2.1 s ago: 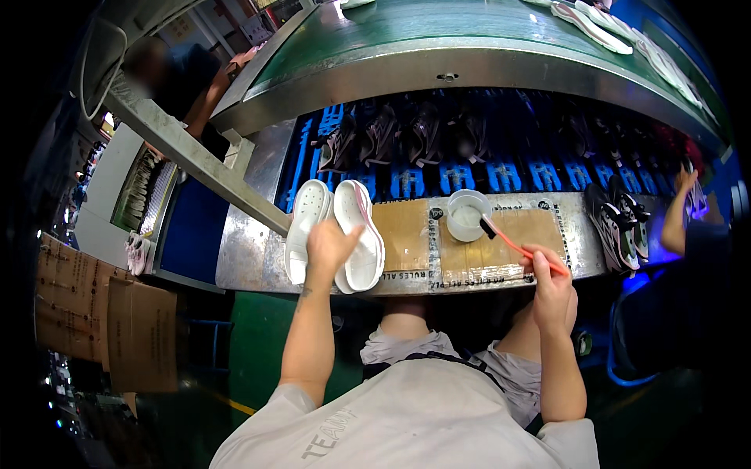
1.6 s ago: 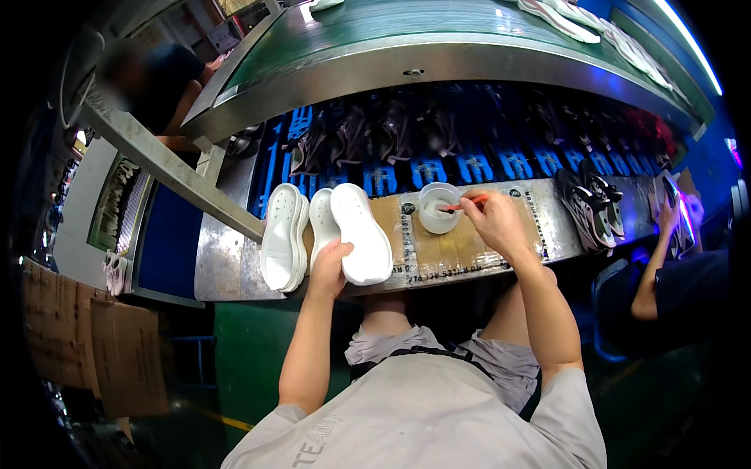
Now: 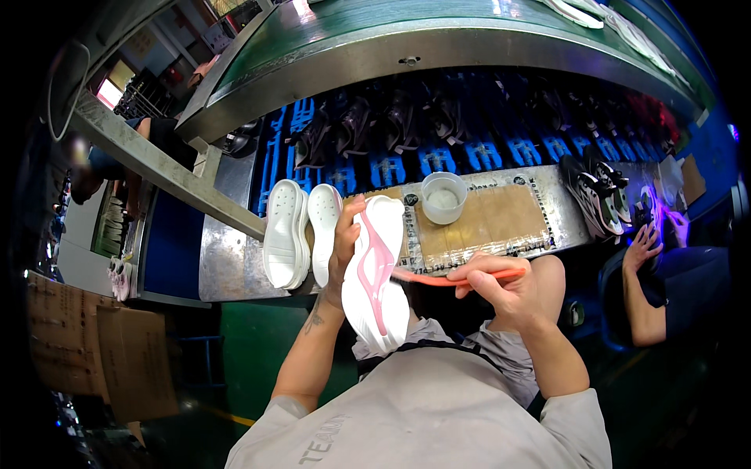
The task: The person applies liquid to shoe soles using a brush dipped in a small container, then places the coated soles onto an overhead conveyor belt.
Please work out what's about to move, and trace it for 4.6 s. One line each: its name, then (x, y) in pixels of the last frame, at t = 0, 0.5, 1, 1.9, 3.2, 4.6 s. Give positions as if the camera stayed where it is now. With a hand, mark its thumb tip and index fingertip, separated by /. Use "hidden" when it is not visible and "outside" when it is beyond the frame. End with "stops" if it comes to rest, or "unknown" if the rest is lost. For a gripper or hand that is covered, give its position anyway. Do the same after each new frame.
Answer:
orange-handled brush: (455, 279) (455, 283) (517, 225) (495, 226) (451, 222) (441, 245)
white and pink shoe sole: (375, 272) (370, 250) (391, 211) (285, 6) hidden hidden
white and pink shoe sole: (283, 232) (283, 232) (283, 232) (287, 231) (380, 291) (364, 215)
left hand: (403, 260)/(372, 205) (380, 233)/(355, 210) (353, 254)/(389, 205) (288, 235)/(272, 231) (339, 268)/(406, 279) (395, 276)/(360, 201)
right hand: (468, 271)/(452, 275) (471, 272)/(445, 288) (541, 226)/(523, 220) (507, 227)/(498, 223) (463, 219)/(453, 218) (458, 234)/(435, 244)

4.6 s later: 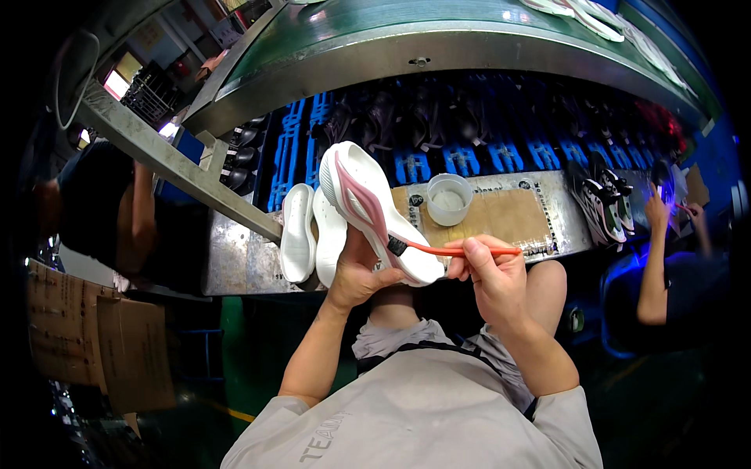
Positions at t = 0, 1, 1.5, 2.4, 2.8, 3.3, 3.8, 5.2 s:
orange-handled brush: (452, 251) (499, 244) (474, 196) (464, 233) (450, 245) (464, 266) (461, 312) (515, 243)
white and pink shoe sole: (375, 217) (319, 4) (319, 4) (319, 4) hidden hidden hidden hidden
white and pink shoe sole: (329, 234) (329, 234) (343, 234) (373, 236) (369, 232) (356, 289) (377, 271) (378, 237)
left hand: (404, 279)/(370, 202) (315, 96)/(324, 96) (351, 249)/(320, 231) (371, 274)/(387, 244) (372, 283)/(392, 230) (412, 281)/(378, 218) (394, 246)/(365, 211) (313, 251)/(392, 226)
right hand: (469, 241)/(445, 249) (518, 244)/(505, 241) (474, 195)/(474, 193) (475, 235)/(465, 229) (462, 248)/(454, 240) (473, 268)/(463, 264) (475, 315)/(462, 309) (546, 245)/(523, 244)

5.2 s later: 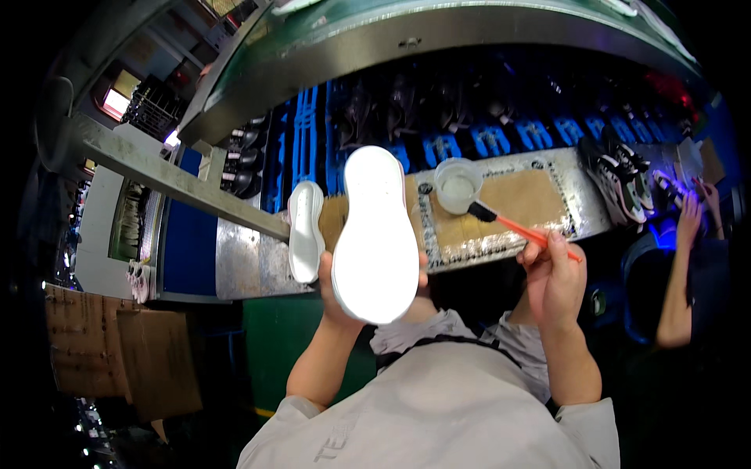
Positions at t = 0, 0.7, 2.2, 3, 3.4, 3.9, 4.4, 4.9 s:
orange-handled brush: (524, 231) (547, 268) (504, 192) (478, 243) (471, 252) (463, 296) (453, 298) (480, 237)
white and pink shoe sole: (375, 234) outside stops
white and pink shoe sole: (306, 231) (306, 231) (312, 230) (401, 322) (393, 287) (349, 235) (355, 247) (371, 249)
left hand: (311, 253)/(393, 221) (304, 26)/(338, 14) (296, 239)/(302, 217) (374, 291)/(428, 308) (369, 268)/(417, 254) (336, 250)/(340, 193) (392, 317)/(353, 210) (345, 254)/(371, 223)
right hand: (558, 232)/(533, 231) (529, 254)/(507, 252) (487, 185)/(482, 183) (482, 236)/(473, 237) (483, 247)/(473, 243) (477, 290)/(469, 287) (474, 280)/(454, 287) (507, 228)/(487, 229)

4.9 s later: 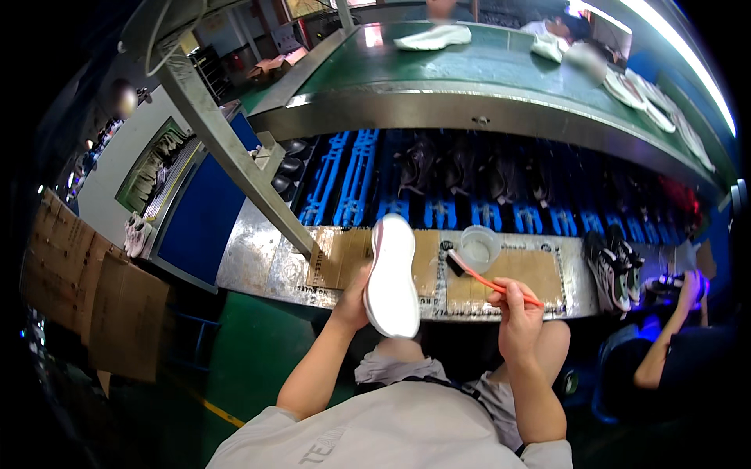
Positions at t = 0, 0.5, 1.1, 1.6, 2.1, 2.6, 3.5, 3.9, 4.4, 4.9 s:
orange-handled brush: (493, 284) (538, 280) (524, 302) (493, 241) (493, 249) stops
white and pink shoe sole: (392, 277) (373, 210) (397, 26) hidden hidden hidden hidden hidden hidden hidden
left hand: (365, 276)/(391, 256) (332, 237)/(351, 201) (356, 83)/(347, 72) (361, 103)/(342, 71) (403, 100)/(383, 71) (356, 96)/(336, 73) (349, 97)/(330, 66) (370, 189)/(362, 164) (350, 395)/(344, 393) (352, 411)/(350, 408)
right hand: (511, 285)/(494, 283) (554, 285)/(545, 281) (534, 308)/(524, 303) (489, 262)/(495, 239) (532, 292)/(542, 269) (531, 350)/(533, 350) (499, 349)/(499, 347) (486, 359)/(487, 356) (484, 360)/(478, 350) (453, 367)/(455, 367)

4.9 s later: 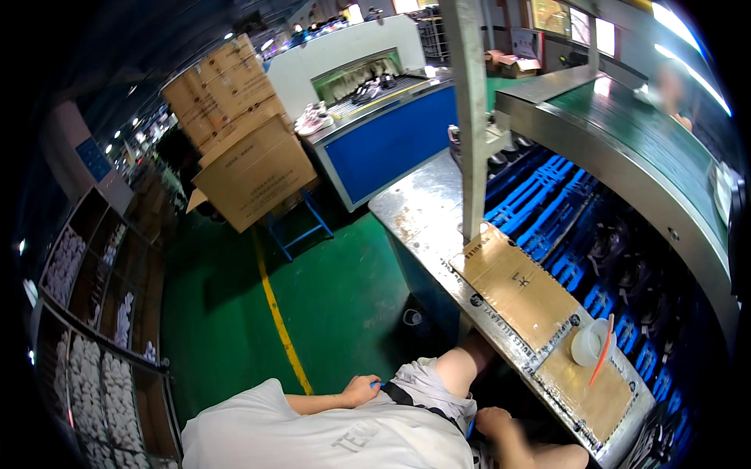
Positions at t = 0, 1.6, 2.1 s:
left hand: (379, 386)/(378, 381) (359, 373)/(362, 366) (381, 387)/(382, 381)
right hand: (482, 422)/(483, 424) (469, 407)/(467, 404) (481, 416)/(480, 418)

